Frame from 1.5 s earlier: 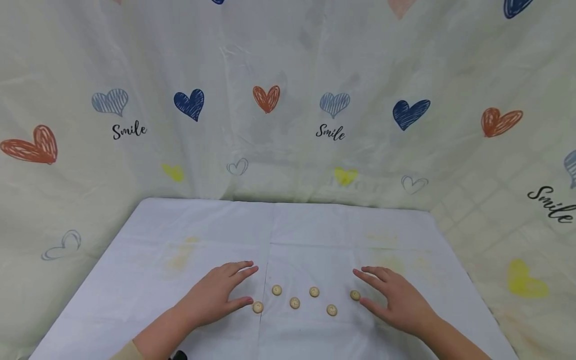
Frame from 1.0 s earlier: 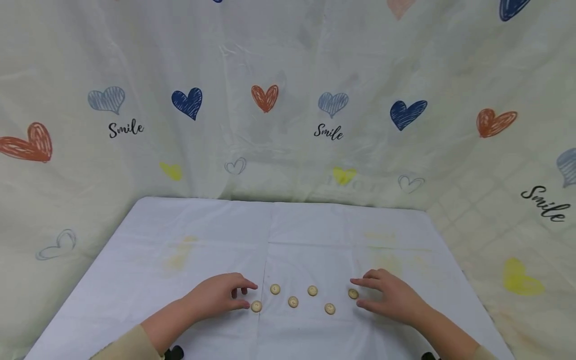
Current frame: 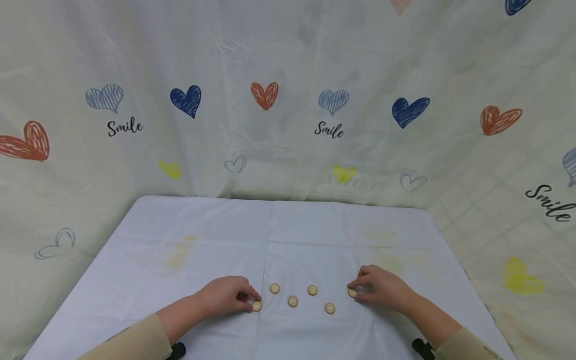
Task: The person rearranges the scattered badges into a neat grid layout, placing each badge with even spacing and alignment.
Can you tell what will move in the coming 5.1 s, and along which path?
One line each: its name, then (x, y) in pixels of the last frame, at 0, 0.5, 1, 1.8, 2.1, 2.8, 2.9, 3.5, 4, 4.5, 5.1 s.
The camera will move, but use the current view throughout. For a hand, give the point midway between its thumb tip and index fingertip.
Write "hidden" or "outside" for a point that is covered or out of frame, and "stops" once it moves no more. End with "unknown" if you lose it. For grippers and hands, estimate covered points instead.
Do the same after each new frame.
round tan badge: (353, 292) (353, 292) (352, 292) (349, 283) (332, 271) (292, 250) (289, 249) stops
right hand: (359, 296) (359, 297) (360, 296) (355, 286) (340, 274) (298, 252) (296, 251) (296, 251) (320, 275) (342, 297) (339, 312)

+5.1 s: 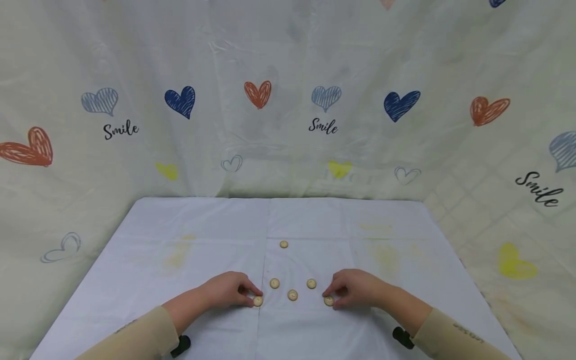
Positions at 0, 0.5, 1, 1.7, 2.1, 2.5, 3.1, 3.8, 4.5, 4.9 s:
round tan badge: (328, 300) (329, 300) (330, 291) (325, 264) (311, 251) (307, 244) stops
right hand: (336, 304) (336, 305) (337, 295) (332, 266) (319, 254) (315, 246) (317, 245) (330, 268) (323, 280) (319, 284)

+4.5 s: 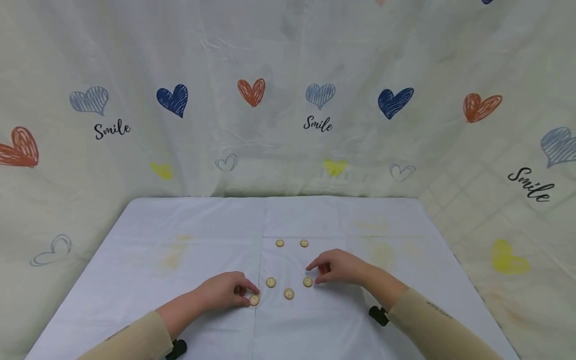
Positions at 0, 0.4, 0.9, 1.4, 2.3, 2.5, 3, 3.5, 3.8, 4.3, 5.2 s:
round tan badge: (308, 282) (307, 281) (306, 282) (306, 278) (331, 247) stops
right hand: (319, 279) (315, 282) (315, 284) (315, 281) (339, 250) (340, 247) (338, 245) (338, 242) (337, 244) (318, 268) (295, 297)

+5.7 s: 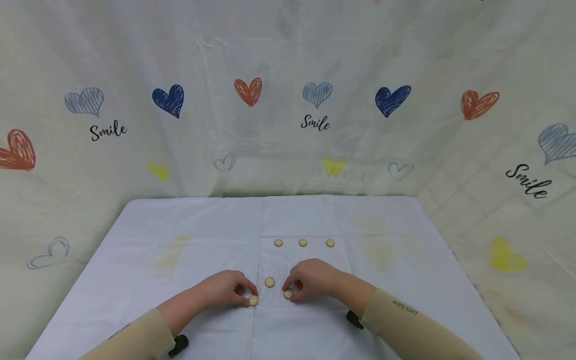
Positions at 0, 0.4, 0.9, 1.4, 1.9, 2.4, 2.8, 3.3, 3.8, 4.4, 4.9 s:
round tan badge: (288, 294) (291, 287) (314, 269) (332, 257) stops
right hand: (294, 297) (299, 289) (323, 272) (340, 261) (342, 261) (340, 256) (338, 257) (311, 263) (280, 277) (275, 285) (277, 280)

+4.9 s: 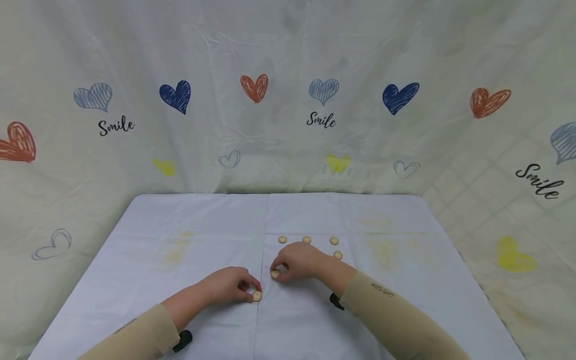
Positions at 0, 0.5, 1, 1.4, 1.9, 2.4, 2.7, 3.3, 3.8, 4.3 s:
round tan badge: (275, 274) (286, 265) (306, 252) stops
right hand: (281, 276) (293, 269) (314, 254) (315, 253) (313, 253) (327, 249) (345, 250) (348, 255) stops

